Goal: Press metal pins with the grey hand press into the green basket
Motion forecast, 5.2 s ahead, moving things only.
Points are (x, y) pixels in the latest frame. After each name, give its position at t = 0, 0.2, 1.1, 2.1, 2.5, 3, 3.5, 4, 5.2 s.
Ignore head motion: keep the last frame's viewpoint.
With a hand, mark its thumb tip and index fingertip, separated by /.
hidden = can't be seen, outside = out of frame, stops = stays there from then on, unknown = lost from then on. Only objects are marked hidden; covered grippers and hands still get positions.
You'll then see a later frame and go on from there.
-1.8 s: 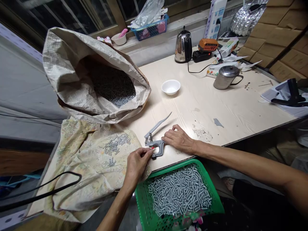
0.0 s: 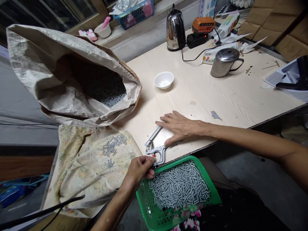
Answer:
grey metal hand press: (158, 148) (159, 147) (164, 137) (155, 146) (157, 142) (157, 141) (157, 141) (157, 141) (154, 139)
small metal pin: (154, 158) (155, 158) hidden (150, 153) (151, 151) (139, 155) hidden hidden hidden
left hand: (159, 157)/(155, 162) (158, 157)/(155, 162) (168, 143)/(168, 132) (150, 152)/(148, 158) (152, 149)/(148, 160) (139, 152)/(142, 161) (114, 156)/(116, 156) (114, 159)/(120, 156) (150, 146)/(148, 150)
right hand: (165, 145)/(157, 125) (173, 150)/(162, 126) (171, 144)/(170, 135) (163, 127)/(163, 129) (162, 123)/(163, 124) (163, 122)/(163, 124) (164, 122)/(164, 124) (165, 125)/(165, 125) (163, 138)/(165, 138)

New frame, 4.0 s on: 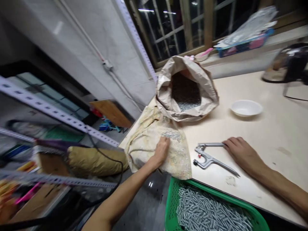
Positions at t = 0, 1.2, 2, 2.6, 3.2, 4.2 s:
grey metal hand press: (208, 157) (206, 151) (203, 153) (203, 155) (205, 158) (215, 156)
small metal pin: hidden (198, 155) (197, 157) (198, 161) (200, 166) hidden
left hand: (167, 143)/(170, 144) (201, 154)/(197, 156) (202, 159)/(194, 159) (204, 164)/(194, 164) (206, 168)/(194, 168) (219, 159)/(218, 155)
right hand: (225, 146)/(223, 146) (217, 156)/(219, 159) (219, 156)/(219, 161) (218, 158)/(218, 162) (222, 168)/(219, 146) (222, 159)/(222, 155)

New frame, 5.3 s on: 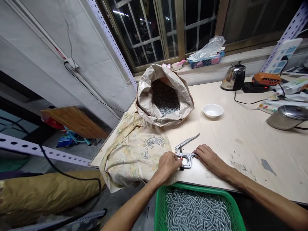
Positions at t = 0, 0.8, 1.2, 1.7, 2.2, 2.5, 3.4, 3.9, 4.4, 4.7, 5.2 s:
grey metal hand press: (186, 153) (185, 153) (186, 152) (186, 153) (186, 153) (185, 155) (186, 155) (195, 155) (189, 156) (185, 154) (190, 150)
small metal pin: hidden hidden hidden (178, 156) (182, 161) (182, 164) (183, 164) (183, 164) (182, 164) (182, 164) hidden
left hand: (178, 160)/(177, 164) (152, 147)/(153, 149) (152, 147)/(154, 150) (179, 156)/(177, 159) (184, 159)/(180, 164) (186, 162)/(179, 168) (185, 160)/(182, 158) (196, 156)/(196, 155) (182, 155)/(178, 158) (182, 161)/(179, 167) (178, 168)/(177, 172)
right hand: (195, 155)/(193, 155) (195, 154)/(193, 155) (195, 153)/(195, 155) (197, 153)/(195, 155) (197, 152)/(195, 154) (196, 153)/(195, 156) (195, 157)/(195, 147) (200, 154)/(200, 153) (200, 159)/(197, 152) (195, 153)/(195, 155) (200, 149)/(199, 151)

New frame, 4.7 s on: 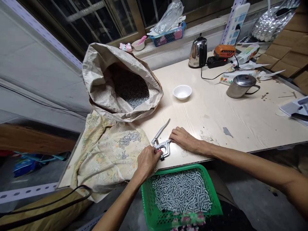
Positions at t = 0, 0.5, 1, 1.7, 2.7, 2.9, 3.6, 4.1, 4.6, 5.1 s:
grey metal hand press: (163, 144) (166, 138) (166, 138) (164, 139) (163, 142) (164, 144) (168, 142) (172, 138) (166, 143) (167, 138)
small metal pin: hidden hidden hidden (154, 147) (161, 153) (162, 154) hidden hidden (163, 153) hidden
left hand: (160, 151)/(158, 157) (156, 160)/(156, 164) (134, 141)/(136, 143) (152, 147)/(152, 148) (166, 150)/(159, 156) (166, 152)/(159, 158) (171, 148)/(167, 136) (175, 139)/(174, 139) (162, 148)/(158, 155) (162, 161)/(161, 166)
right hand: (171, 140)/(172, 141) (175, 134)/(175, 137) (174, 135)/(174, 136) (174, 135)/(173, 137) (173, 137)/(174, 140) (173, 144)/(171, 135) (177, 143)/(174, 134) (177, 135)/(178, 138) (178, 141)/(176, 138) (177, 134)/(178, 136)

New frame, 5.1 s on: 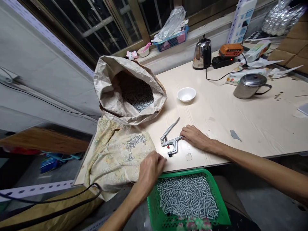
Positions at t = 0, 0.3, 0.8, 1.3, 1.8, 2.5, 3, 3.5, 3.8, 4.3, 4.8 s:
small metal pin: hidden hidden (141, 146) (152, 149) (134, 156) (162, 147) (166, 149) (167, 153) stops
left hand: (165, 163)/(164, 169) (143, 148)/(143, 154) (142, 144)/(141, 148) (155, 149)/(152, 150) (137, 154)/(134, 156) (162, 148)/(162, 149) (166, 148)/(166, 150) (171, 151)/(167, 154) (171, 151)/(167, 154) (172, 147)/(168, 148) (179, 140)/(179, 139)
right hand: (181, 137)/(182, 139) (180, 136)/(182, 139) (180, 136)/(182, 138) (150, 146)/(153, 144) (139, 149)/(138, 151) (179, 138)/(181, 141) (180, 138)/(181, 141) (179, 139)/(181, 142) (180, 145)/(178, 136) (182, 144)/(179, 133) (181, 137)/(181, 140)

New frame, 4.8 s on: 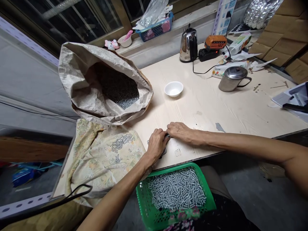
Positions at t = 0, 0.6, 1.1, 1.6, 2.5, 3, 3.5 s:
grey metal hand press: (166, 137) (158, 141) (159, 142) (159, 141) (160, 142) (160, 142) (160, 147)
small metal pin: hidden hidden hidden hidden (154, 150) (156, 150) (158, 158)
left hand: (168, 137)/(168, 137) (155, 147)/(151, 155) (152, 151)/(150, 161) (129, 149)/(127, 153) (153, 150)/(155, 152) (156, 149)/(156, 152) (160, 156)/(157, 164)
right hand: (170, 134)/(170, 137) (168, 138)/(169, 138) (169, 137)/(172, 141) (170, 136)/(172, 140) (171, 137)/(172, 141) (171, 138)/(173, 141) (172, 141)/(173, 144)

